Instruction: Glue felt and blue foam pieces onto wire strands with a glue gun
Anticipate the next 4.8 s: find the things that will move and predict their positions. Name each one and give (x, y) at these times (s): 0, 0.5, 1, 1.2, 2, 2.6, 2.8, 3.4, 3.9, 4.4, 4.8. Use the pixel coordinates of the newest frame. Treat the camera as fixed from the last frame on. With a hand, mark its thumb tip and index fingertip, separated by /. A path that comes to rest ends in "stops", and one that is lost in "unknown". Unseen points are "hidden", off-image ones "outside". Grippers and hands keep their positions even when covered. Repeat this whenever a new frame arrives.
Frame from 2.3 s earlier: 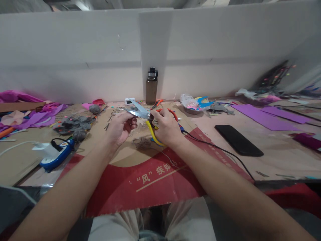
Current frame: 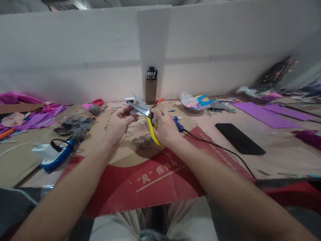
scissors with yellow and red handles: (151, 116) (151, 117) (151, 117) (151, 118) (154, 117) (151, 118) (150, 118) (151, 118) (153, 116) (152, 117) (159, 113)
left hand: (139, 117)/(138, 106) (137, 116)/(135, 105) (136, 117)/(135, 105) (134, 116)/(133, 105) (133, 115)/(130, 105) (134, 114)/(129, 111) (134, 115)/(131, 108) (134, 114)/(133, 110) (132, 113)/(129, 109) (131, 112)/(128, 110) (139, 116)/(136, 114)

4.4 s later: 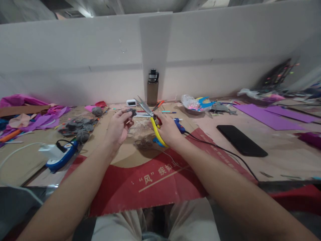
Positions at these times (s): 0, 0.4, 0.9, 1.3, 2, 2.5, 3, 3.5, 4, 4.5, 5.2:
scissors with yellow and red handles: (154, 118) (161, 115) (160, 115) (165, 115) (160, 114) (155, 115) (152, 120) (152, 120) (152, 120) (158, 115) (160, 113)
small grey felt flower: (132, 112) (140, 117) (148, 122) (142, 118) (148, 123) (137, 114) (134, 118) (134, 116) (135, 115) (136, 113) (146, 118)
left hand: (134, 113)/(130, 112) (141, 117)/(139, 116) (150, 122)/(145, 122) (143, 119)/(139, 119) (150, 125)/(143, 123) (137, 117)/(133, 116) (134, 114)/(131, 114) (136, 115)/(133, 115) (135, 116)/(132, 115) (137, 115)/(131, 114) (145, 122)/(144, 117)
right hand: (149, 123)/(151, 114) (150, 119)/(151, 110) (152, 122)/(151, 112) (155, 118)/(157, 110) (151, 122)/(151, 112) (155, 125)/(153, 111) (154, 126)/(150, 115) (154, 126)/(150, 116) (154, 125)/(149, 116) (151, 118)/(152, 115) (152, 115)/(151, 112)

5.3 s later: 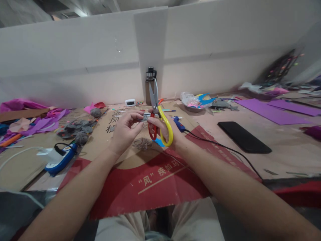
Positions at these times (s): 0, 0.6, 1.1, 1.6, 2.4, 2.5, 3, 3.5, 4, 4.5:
scissors with yellow and red handles: (157, 114) (158, 114) (157, 111) (152, 120) (154, 126) (156, 127) (158, 126) (154, 124) (155, 131) (158, 140)
small grey felt flower: (145, 118) (145, 118) (140, 114) (126, 109) (122, 111) (121, 110) (111, 117) (117, 115) (130, 114) (141, 122)
left hand: (144, 124)/(144, 119) (146, 125)/(143, 108) (140, 120)/(138, 107) (125, 112)/(126, 102) (124, 114)/(123, 109) (123, 113)/(123, 109) (113, 117)/(110, 117) (118, 114)/(116, 114) (130, 115)/(129, 113) (143, 121)/(142, 120)
right hand: (148, 118)/(148, 112) (148, 122)/(150, 126) (147, 119)/(150, 112) (147, 125)/(151, 121) (158, 130)/(158, 124) (159, 130)/(159, 123) (161, 128)/(161, 123) (155, 125)/(154, 119) (159, 133)/(158, 126) (140, 130)/(139, 116)

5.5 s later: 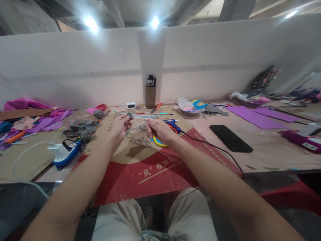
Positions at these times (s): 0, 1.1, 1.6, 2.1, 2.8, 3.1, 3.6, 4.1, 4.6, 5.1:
small grey felt flower: (130, 116) (121, 116) (117, 125) (117, 127) (117, 128) (117, 129) hidden hidden hidden hidden
grey string strand: (141, 140) (141, 140) (141, 140) (141, 140) (142, 139) (144, 140) (140, 135) (140, 131) (147, 108) (148, 165)
left hand: (130, 116)/(130, 116) (119, 114)/(120, 114) (117, 122)/(116, 123) (126, 123)/(121, 127) (141, 133)/(141, 135) (139, 140)/(138, 141) (142, 123)/(139, 125) (140, 119)/(141, 125) (122, 107)/(123, 114) (133, 115)/(133, 124)
right hand: (147, 119)/(149, 131) (159, 112)/(158, 117) (157, 113)/(156, 117) (150, 123)/(152, 127) (145, 136)/(146, 137) (148, 133)/(148, 135) (151, 126)/(153, 131) (149, 118)/(149, 123) (177, 98)/(162, 109) (159, 133)/(161, 130)

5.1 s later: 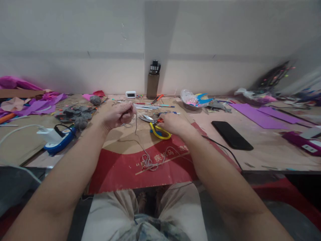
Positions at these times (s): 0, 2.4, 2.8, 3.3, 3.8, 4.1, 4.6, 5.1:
scissors with yellow and red handles: (157, 125) (195, 119) stops
grey string strand: (146, 157) (148, 157) (149, 157) (149, 156) (150, 156) (150, 155) (143, 151) (138, 150)
left hand: (133, 103)/(132, 113) (143, 115)/(146, 115) (146, 116)/(143, 119) (142, 112)/(139, 117) (144, 122)/(140, 124) (148, 130)/(144, 133) (138, 159)/(138, 166) (101, 127)/(104, 133)
right hand: (159, 124)/(160, 122) (180, 107)/(181, 104) (151, 112)/(149, 118) (150, 114)/(152, 123) (153, 138)/(156, 145) (152, 129)/(152, 134) (147, 128)/(139, 136) unknown

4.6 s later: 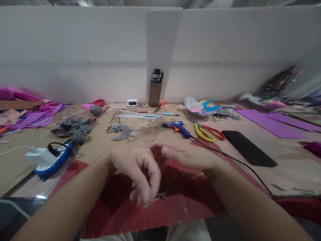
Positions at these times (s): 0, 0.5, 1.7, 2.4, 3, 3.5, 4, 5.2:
grey string strand: (160, 191) (154, 195) (171, 177) (171, 177) (172, 175) (172, 173) stops
left hand: (153, 200)/(151, 205) (103, 158)/(106, 159) (155, 124)/(153, 134) (157, 129)/(152, 134) (151, 119)/(155, 120) unknown

